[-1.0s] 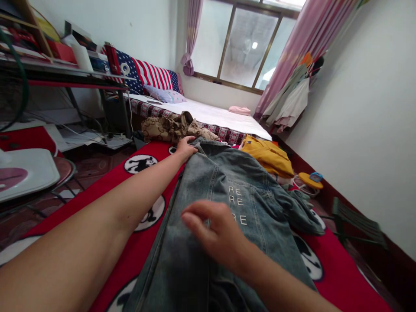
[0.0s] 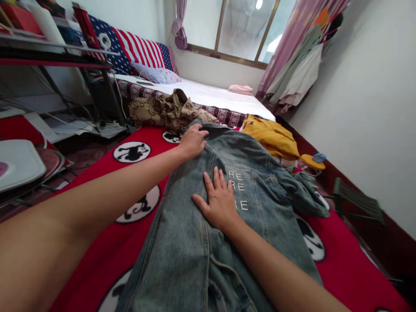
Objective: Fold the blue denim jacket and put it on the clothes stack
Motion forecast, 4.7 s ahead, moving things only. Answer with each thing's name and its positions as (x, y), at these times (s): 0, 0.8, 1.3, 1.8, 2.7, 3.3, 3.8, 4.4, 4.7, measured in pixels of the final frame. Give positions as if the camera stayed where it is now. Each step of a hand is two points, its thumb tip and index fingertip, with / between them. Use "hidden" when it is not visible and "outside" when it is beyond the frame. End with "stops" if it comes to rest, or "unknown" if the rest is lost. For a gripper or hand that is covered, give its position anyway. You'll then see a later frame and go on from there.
blue denim jacket: (228, 199) (226, 201) (227, 202) (234, 210) (221, 212) (206, 207) (207, 205) (202, 183) (194, 183)
left hand: (207, 144)/(208, 136) (217, 174)/(213, 157) (216, 171)/(217, 159) (212, 172)/(227, 160) (204, 140)/(204, 152) (173, 135)/(171, 132) (234, 183)/(233, 164) (236, 191)/(237, 171) (236, 192)/(237, 174)
right hand: (193, 195)/(204, 173) (313, 182)/(318, 179) unknown

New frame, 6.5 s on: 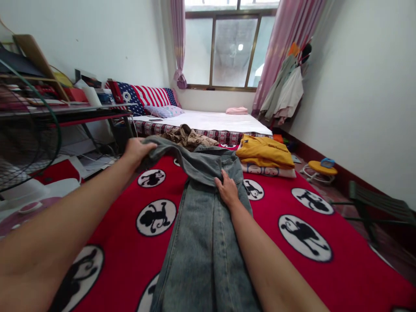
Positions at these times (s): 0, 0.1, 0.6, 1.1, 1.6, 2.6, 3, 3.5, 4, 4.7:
blue denim jacket: (208, 217) (209, 217) (214, 221) (213, 222) (216, 215) (220, 209) (212, 207) (212, 210) stops
left hand: (157, 140)/(155, 143) (170, 127)/(165, 124) (216, 213)/(215, 208) (224, 190)/(227, 191) (221, 182)/(219, 172) (213, 173)/(216, 173) (194, 170)/(194, 162) (187, 172)/(189, 170) (202, 165)/(204, 162) (211, 171)/(212, 164)
right hand: (216, 178)/(221, 170) (224, 172)/(226, 167) (240, 169)/(234, 169) (225, 181)/(226, 171) (233, 168)/(232, 167) (229, 159)/(230, 155) (213, 172)/(209, 165) (201, 179)/(196, 167) (196, 187)/(192, 179) (226, 169)/(227, 164)

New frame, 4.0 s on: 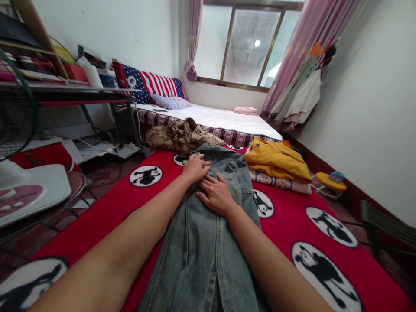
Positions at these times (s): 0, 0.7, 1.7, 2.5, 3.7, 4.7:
blue denim jacket: (209, 224) (211, 225) (210, 236) (212, 250) (220, 242) (222, 220)
left hand: (205, 168)/(208, 165) (215, 177)/(217, 169) (216, 189)/(216, 181) outside (195, 229)/(216, 230) (230, 207)/(226, 187)
right hand: (196, 195)/(192, 184) (233, 177)/(234, 171) (229, 224)/(233, 209) (257, 280)/(251, 241) (267, 244)/(250, 226) (236, 165)/(234, 164)

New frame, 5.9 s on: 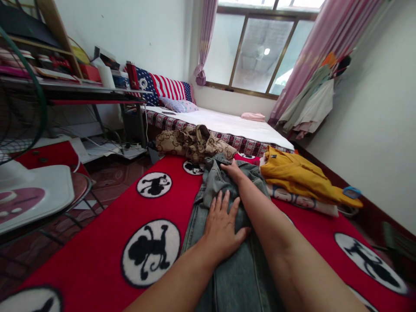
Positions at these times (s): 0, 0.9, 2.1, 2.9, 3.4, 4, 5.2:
blue denim jacket: (231, 230) (230, 244) (227, 253) (241, 290) (243, 280) (275, 263) (241, 191)
left hand: (249, 229)/(239, 198) (214, 191)/(209, 175) (225, 213)/(226, 197) outside outside (212, 266)/(211, 251) (219, 174)/(204, 152)
right hand: (222, 161)/(229, 152) (234, 215)/(239, 193) (236, 228)/(241, 203) outside outside outside/(300, 272) (276, 192)/(278, 181)

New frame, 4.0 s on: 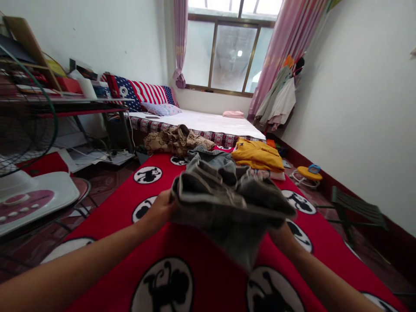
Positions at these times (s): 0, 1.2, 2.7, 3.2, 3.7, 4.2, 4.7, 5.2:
blue denim jacket: (224, 195) (212, 166) (209, 187) (204, 185) stops
left hand: (187, 198)/(189, 198) (195, 157)/(183, 144) (194, 181)/(185, 165) (192, 181)/(186, 169) (196, 159)/(192, 148) (188, 170)/(189, 163) (186, 178)/(185, 170) (194, 179)/(184, 171)
right hand: (254, 210)/(241, 201) (233, 164)/(236, 158) (228, 167)/(229, 164) (210, 169)/(211, 163) (212, 174)/(212, 167) (215, 173)/(215, 168) (227, 181)/(238, 176) (229, 187)/(239, 186)

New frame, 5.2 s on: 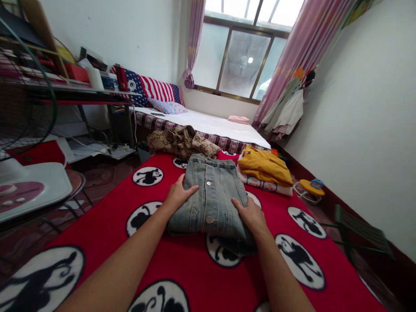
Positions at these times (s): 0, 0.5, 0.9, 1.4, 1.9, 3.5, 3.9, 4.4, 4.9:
blue denim jacket: (211, 198) (216, 196) (234, 199) (266, 136) hidden (266, 162) stops
brown patterned garment: (182, 141) (182, 141) (182, 141) (182, 141) (182, 141) (182, 141) (185, 144) (186, 173) (186, 225)
left hand: (197, 186)/(187, 175) (194, 185)/(184, 175) (209, 196)/(201, 183) (217, 197)/(217, 192) (220, 209)/(220, 194) (193, 161)/(193, 141) (192, 157)/(189, 150) unknown
right hand: (234, 199)/(245, 198) (265, 208)/(257, 195) (241, 205)/(253, 196) (278, 128)/(281, 122) unknown

